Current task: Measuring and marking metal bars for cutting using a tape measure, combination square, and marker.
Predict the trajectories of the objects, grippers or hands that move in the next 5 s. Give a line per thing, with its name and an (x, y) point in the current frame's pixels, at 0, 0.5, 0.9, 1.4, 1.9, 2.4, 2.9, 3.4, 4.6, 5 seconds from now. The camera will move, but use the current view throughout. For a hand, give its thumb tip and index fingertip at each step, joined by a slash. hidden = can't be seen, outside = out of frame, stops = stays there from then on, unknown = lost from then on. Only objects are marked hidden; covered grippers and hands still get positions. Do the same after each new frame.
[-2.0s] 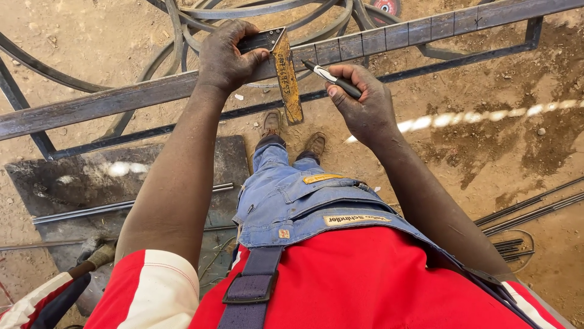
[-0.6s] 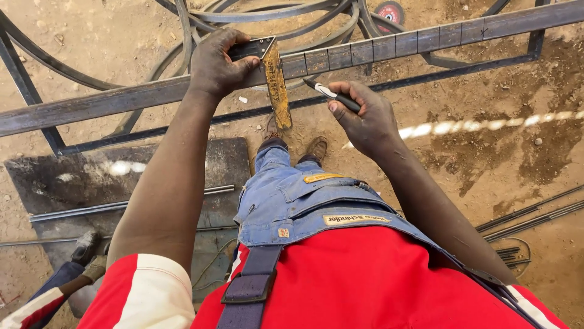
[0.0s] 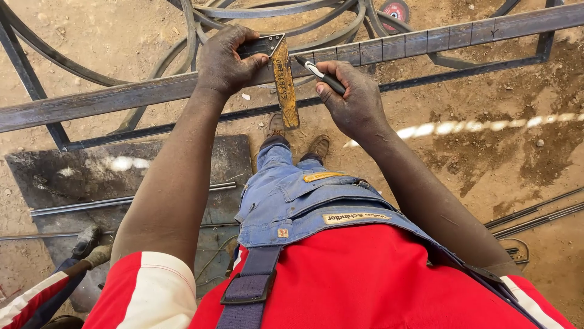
try square with yellow blade: (283, 71) (284, 73) (256, 79) (261, 77) (261, 77) (263, 77) (164, 77) (375, 119) (362, 81) (414, 52)
black and white marker: (320, 75) (319, 108) (320, 101) (303, 86) (288, 75) (299, 113) (444, 135) (497, 172) (545, 160) (583, 150)
long square steel tube with marker lines: (370, 51) (370, 51) (370, 51) (370, 51) (370, 51) (370, 51) (370, 51) (370, 51) (395, 55) (426, 56)
left hand: (264, 58)/(257, 38) (264, 58)/(256, 40) (238, 67)/(230, 47) (243, 64)/(235, 42) (243, 62)/(236, 42) (245, 63)/(237, 42) (140, 81)/(117, 73) (360, 122)/(344, 107) (344, 74)/(336, 53) (408, 63)/(376, 41)
right hand: (320, 87)/(319, 68) (318, 117)/(317, 102) (321, 112)/(317, 96) (305, 97)/(301, 80) (290, 88)/(287, 68) (299, 123)/(297, 109) (446, 146)/(446, 132) (500, 184)/(503, 167) (551, 168)/(553, 156) outside

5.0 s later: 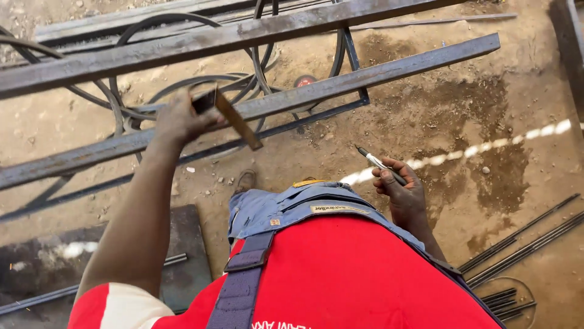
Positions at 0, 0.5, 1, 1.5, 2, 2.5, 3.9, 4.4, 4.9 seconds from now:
try square with yellow blade: (230, 111) (275, 109) (278, 104) (279, 102) (278, 102) (277, 103) (264, 110) stops
black and white marker: (381, 165) (389, 162) (345, 146) (329, 128) (318, 112) (296, 94) (317, 128) (311, 122) (307, 122)
left hand: (222, 120)/(195, 108) (274, 88)/(255, 90) (277, 91)/(256, 79) (274, 87)/(257, 78) (271, 86)/(256, 78) (272, 88)/(256, 79) (252, 92)/(241, 82) stops
right hand: (383, 171)/(385, 161) (393, 170)/(392, 159) (349, 154)/(349, 143) (331, 138)/(334, 126) (319, 121)/(321, 109) (296, 100)/(297, 91) (319, 134)/(318, 126) (313, 130)/(312, 119) (310, 128)/(308, 119)

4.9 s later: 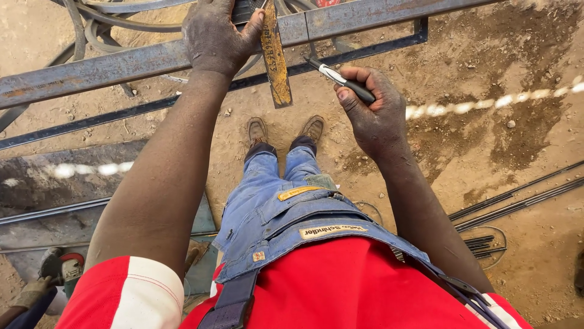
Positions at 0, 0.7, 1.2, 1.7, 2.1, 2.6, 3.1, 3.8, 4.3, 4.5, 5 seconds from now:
try square with yellow blade: (273, 43) (273, 46) (256, 47) (249, 49) (248, 49) (250, 51) (247, 54) (224, 56) (225, 60) (223, 57) (223, 54)
black and white marker: (339, 80) (304, 53) (325, 96) (320, 91) (293, 61) (274, 58) (353, 131) (336, 209) (308, 189) (300, 161) (284, 147)
left hand: (258, 14)/outside (259, 14)/(242, 2) (241, 22)/outside (233, 22)/(218, 9) (233, 22)/(218, 5) (235, 23)/(217, 8) (230, 23)/(213, 16) (203, 28)/(183, 11) (208, 32)/(187, 15) (205, 29)/(186, 15) (207, 26)/(184, 5)
right hand: (342, 91)/(342, 75) (309, 68)/(303, 58) (329, 110)/(325, 90) (325, 106)/(322, 85) (295, 74)/(294, 63) (280, 73)/(270, 57) (356, 144)/(354, 126) (337, 225)/(346, 207) (309, 207)/(319, 188) (304, 178)/(309, 161) (289, 162)/(291, 146)

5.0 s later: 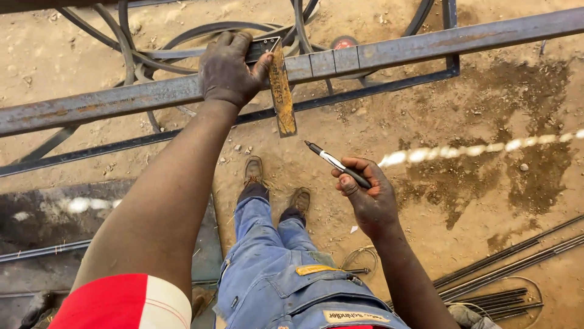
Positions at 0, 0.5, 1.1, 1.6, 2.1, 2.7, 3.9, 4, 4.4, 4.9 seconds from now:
try square with yellow blade: (280, 80) (278, 80) (278, 78) (279, 79) (260, 85) (257, 87) (258, 83) (258, 83) (229, 90) (237, 90)
black and white marker: (338, 164) (340, 139) (311, 74) (320, 112) (330, 152) (318, 152) (291, 115) (292, 125) (300, 146) (297, 147)
left hand: (271, 54)/(251, 37) (266, 56)/(249, 42) (270, 56)/(248, 46) (270, 56)/(247, 47) (248, 61)/(233, 42) (244, 61)/(230, 49) (248, 59)/(229, 44) (249, 61)/(229, 43) (215, 67)/(199, 55) (226, 67)/(209, 52)
right hand: (344, 179)/(344, 164) (343, 155)/(347, 137) (310, 82)/(312, 71) (320, 119)/(320, 112) (331, 162)/(334, 147) (322, 165)/(323, 149) (293, 123)/(293, 113) (293, 134)/(292, 121) (302, 158)/(300, 144) (299, 159)/(299, 147)

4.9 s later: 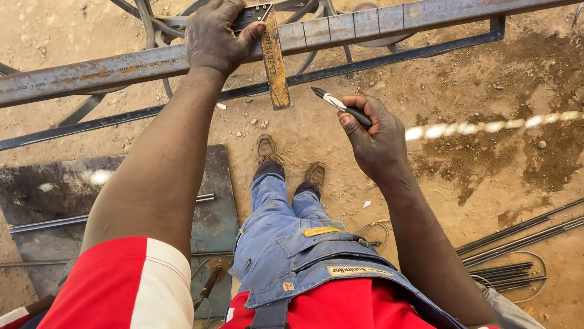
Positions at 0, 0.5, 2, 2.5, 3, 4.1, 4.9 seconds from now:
try square with yellow blade: (273, 50) (272, 48) (271, 52) (268, 50) (260, 45) (252, 51) (248, 49)
black and white marker: (341, 106) (327, 81) outside (507, 225) (409, 164) (299, 79) (270, 45)
left hand: (264, 24)/(246, 9) (266, 21)/(244, 9) (261, 23)/(242, 5) (260, 16)/outside (249, 24)/(234, 10) (238, 22)/(222, 11) (237, 22)/(218, 13)
right hand: (344, 118)/(342, 106) (330, 93)/(329, 78) (542, 308)/(542, 300) unknown

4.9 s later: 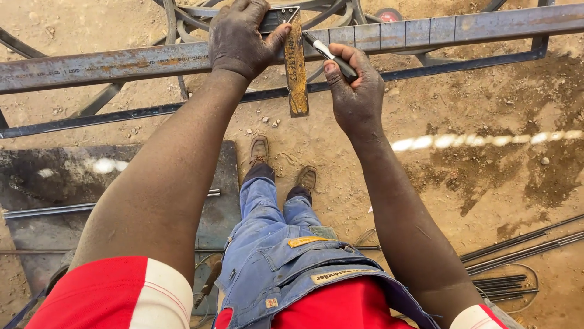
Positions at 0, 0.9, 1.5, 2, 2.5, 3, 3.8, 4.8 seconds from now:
try square with yellow blade: (295, 55) (277, 57) (298, 54) (296, 54) (295, 56) (294, 55) (286, 55) (274, 58)
black and white marker: (328, 55) (345, 123) (352, 115) (352, 95) (330, 50) (329, 49) (355, 112) (334, 110)
left hand: (288, 27)/(269, 15) (270, 28)/(253, 6) (290, 27)/(274, 5) (286, 26)/(271, 10) (288, 28)/(271, 7) (286, 27)/(270, 7) (278, 28)/(261, 12) (266, 29)/(247, 15)
right hand: (327, 64)/(330, 49) (344, 130)/(345, 117) (352, 124)/(353, 111) (351, 103)/(354, 90) (327, 58)/(329, 44) (326, 58)/(327, 45) (355, 125)/(359, 108) (335, 121)/(340, 104)

